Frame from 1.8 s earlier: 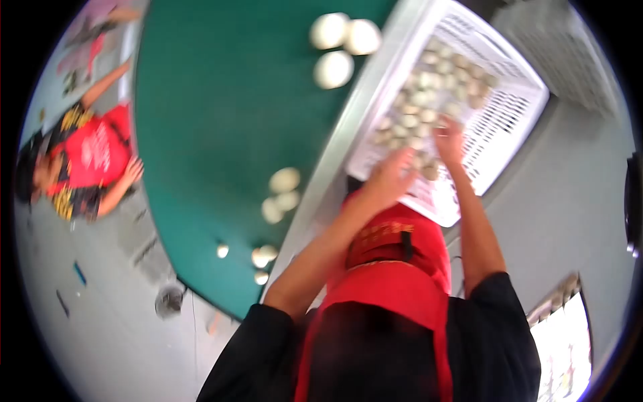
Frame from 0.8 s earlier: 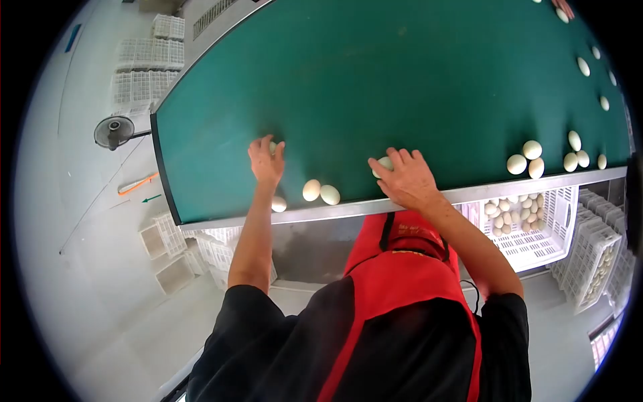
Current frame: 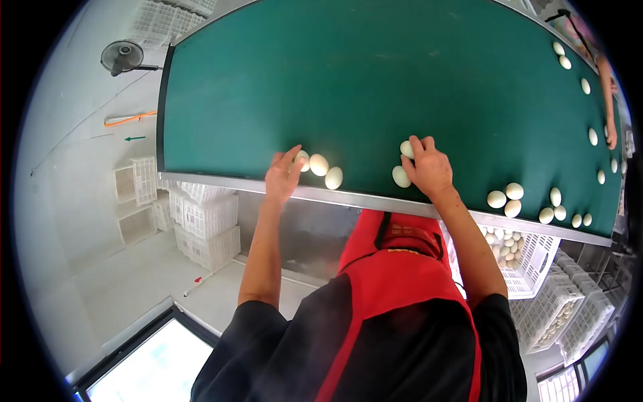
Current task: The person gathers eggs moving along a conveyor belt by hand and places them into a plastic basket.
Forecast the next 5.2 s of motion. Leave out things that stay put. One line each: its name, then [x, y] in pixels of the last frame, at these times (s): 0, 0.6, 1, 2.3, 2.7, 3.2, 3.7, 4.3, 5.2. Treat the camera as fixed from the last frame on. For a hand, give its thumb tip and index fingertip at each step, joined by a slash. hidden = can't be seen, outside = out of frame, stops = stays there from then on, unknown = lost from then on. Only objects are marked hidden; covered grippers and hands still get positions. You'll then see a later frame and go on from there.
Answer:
handful of pale eggs: [406, 164] [380, 171] [372, 169] [449, 176] [419, 182] [457, 203] [507, 279] [465, 251] hidden
handful of pale eggs: [300, 160] [303, 158] [316, 172] [367, 173] [369, 175] [340, 172] [475, 273] [474, 247] hidden
left hand: [302, 160]/[298, 148] [314, 158]/[303, 152] [325, 176]/[318, 165] [376, 193]/[357, 171] [376, 195]/[359, 173] [349, 182]/[343, 174] [473, 293]/[490, 271] [473, 254]/[479, 250] [383, 230]/[378, 223]
right hand: [406, 158]/[412, 140] [380, 190]/[376, 172] [372, 188]/[367, 170] [436, 183]/[423, 171] [399, 194]/[389, 177] [453, 214]/[439, 196] [524, 285]/[517, 273] [474, 246]/[474, 247] [449, 229]/[459, 212]

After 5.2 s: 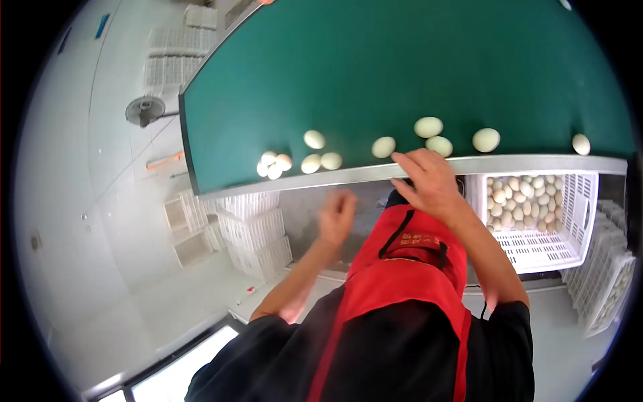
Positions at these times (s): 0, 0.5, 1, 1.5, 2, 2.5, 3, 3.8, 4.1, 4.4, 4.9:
handful of pale eggs: [273, 165] [257, 165] [262, 151] [276, 120] [455, 210] [509, 202] [512, 196] hidden hidden hidden hidden
handful of pale eggs: [318, 155] [295, 155] [291, 151] [314, 110] [533, 224] [508, 222] [509, 214] hidden hidden hidden hidden
handful of pale eggs: hidden hidden hidden hidden hidden [399, 178] [399, 178] [278, 156] [271, 158] [287, 166] [337, 208]
left hand: [353, 202]/[347, 195] [265, 160]/[248, 158] [270, 142]/[259, 142] [278, 107]/[276, 109] [458, 200]/[459, 183] [504, 212]/[500, 194] [508, 202]/[510, 185] [291, 157]/[266, 142] [280, 152]/[263, 145] [295, 157]/[287, 152] [339, 189]/[324, 184]
right hand: [399, 180]/[397, 156] [291, 176]/[278, 153] [290, 166]/[284, 153] [307, 137]/[312, 119] [535, 225]/[534, 212] [507, 224]/[511, 224] [514, 223]/[520, 215] [466, 220]/[472, 221] [470, 222]/[474, 223] [469, 226]/[473, 227] [467, 248]/[468, 245]

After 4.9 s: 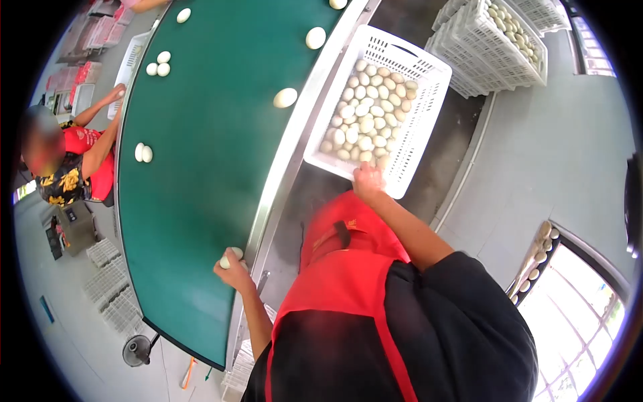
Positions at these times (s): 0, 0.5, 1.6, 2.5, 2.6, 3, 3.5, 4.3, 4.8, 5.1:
handful of pale eggs: [230, 258] [211, 229] [198, 106] [389, 142] [391, 145] hidden hidden hidden hidden hidden
handful of pale eggs: [285, 97] [285, 97] [248, 87] [388, 158] [390, 158] hidden hidden hidden hidden hidden
pair of pale eggs: hidden [281, 95] [281, 95] [281, 95] [281, 95] [281, 95] [237, 113] [358, 157] [345, 147] hidden
left hand: [227, 249]/[224, 257] [222, 223]/[217, 227] [213, 114]/[211, 116] [388, 160]/[374, 144] [389, 161]/[376, 144] [375, 150]/[373, 137] [274, 235]/[276, 234] [215, 269]/[219, 270] stops
right hand: [359, 180]/[358, 177] [321, 124]/[326, 103] [235, 92]/[242, 80] [379, 163]/[386, 161] [380, 166]/[386, 162] [378, 138]/[385, 128] [238, 117]/[229, 101] [339, 153]/[340, 148] [325, 146]/[340, 143] [316, 140]/[315, 131]

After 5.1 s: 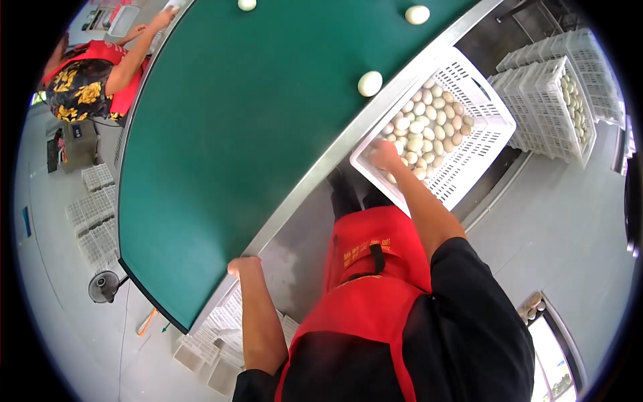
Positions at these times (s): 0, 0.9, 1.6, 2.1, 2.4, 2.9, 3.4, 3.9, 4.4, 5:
pair of pale eggs: [370, 83] [392, 50] [358, 61] [431, 162] [426, 171] hidden hidden hidden hidden hidden
pair of pale eggs: hidden hidden hidden hidden hidden hidden [428, 13] [402, 10] [418, 23] [408, 142]
right hand: [373, 156]/[374, 145] [389, 61]/[409, 43] [358, 80]/[360, 53] [429, 168]/[435, 153] [432, 170]/[435, 163] [383, 132]/[388, 126] [433, 92]/[441, 84] [392, 18]/[403, 5] [412, 28]/[421, 22] [404, 148]/[409, 140]

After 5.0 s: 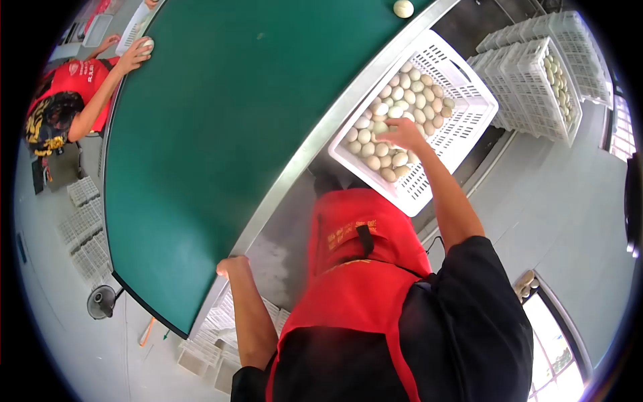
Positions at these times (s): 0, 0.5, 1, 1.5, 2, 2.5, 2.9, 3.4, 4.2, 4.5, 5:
pair of pale eggs: [384, 131] [399, 127] hidden hidden hidden hidden hidden hidden hidden hidden hidden
handful of pale eggs: hidden hidden hidden outside [400, 10] [367, 34] [402, 160] [402, 171] hidden hidden hidden
handful of pale eggs: hidden hidden hidden hidden [373, 40] [373, 40] [373, 40] [373, 40] [373, 40] [373, 40] [253, 125]
right hand: [380, 137]/[386, 128] [392, 122]/[399, 116] [408, 140]/[407, 129] [331, 66]/[337, 48] [397, 25]/outside [365, 49]/[367, 22] [401, 179]/[399, 160] [403, 183]/[405, 176] [404, 96]/[413, 83] [322, 68]/[349, 51] [280, 136]/[263, 120]

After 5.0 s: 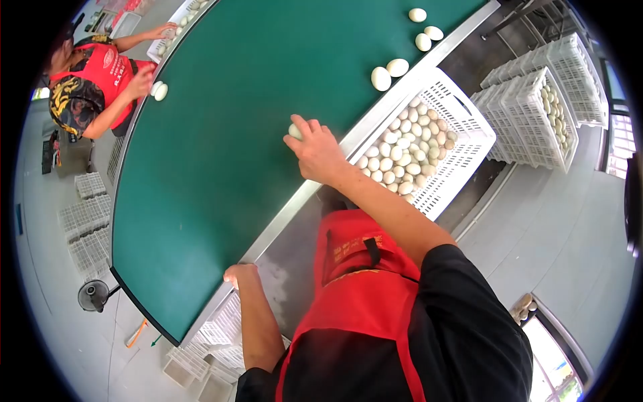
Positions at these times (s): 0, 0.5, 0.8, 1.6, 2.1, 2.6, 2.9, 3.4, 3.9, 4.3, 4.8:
handful of pale eggs: [297, 132] [312, 129] [357, 115] [421, 146] hidden hidden hidden hidden hidden hidden hidden
handful of pale eggs: [424, 30] [424, 30] [424, 30] [424, 30] [424, 30] [360, 91] [323, 114] [291, 153] [367, 150] [391, 189] hidden
right hand: [304, 152]/[291, 136] [305, 139]/[313, 116] [339, 132]/[342, 112] [411, 150]/[416, 148] [399, 132]/[401, 123] [336, 116]/[348, 78] [318, 138]/[316, 106] [310, 168]/[294, 156] [356, 173]/[342, 156] [381, 193]/[388, 184] [347, 180]/[350, 161]

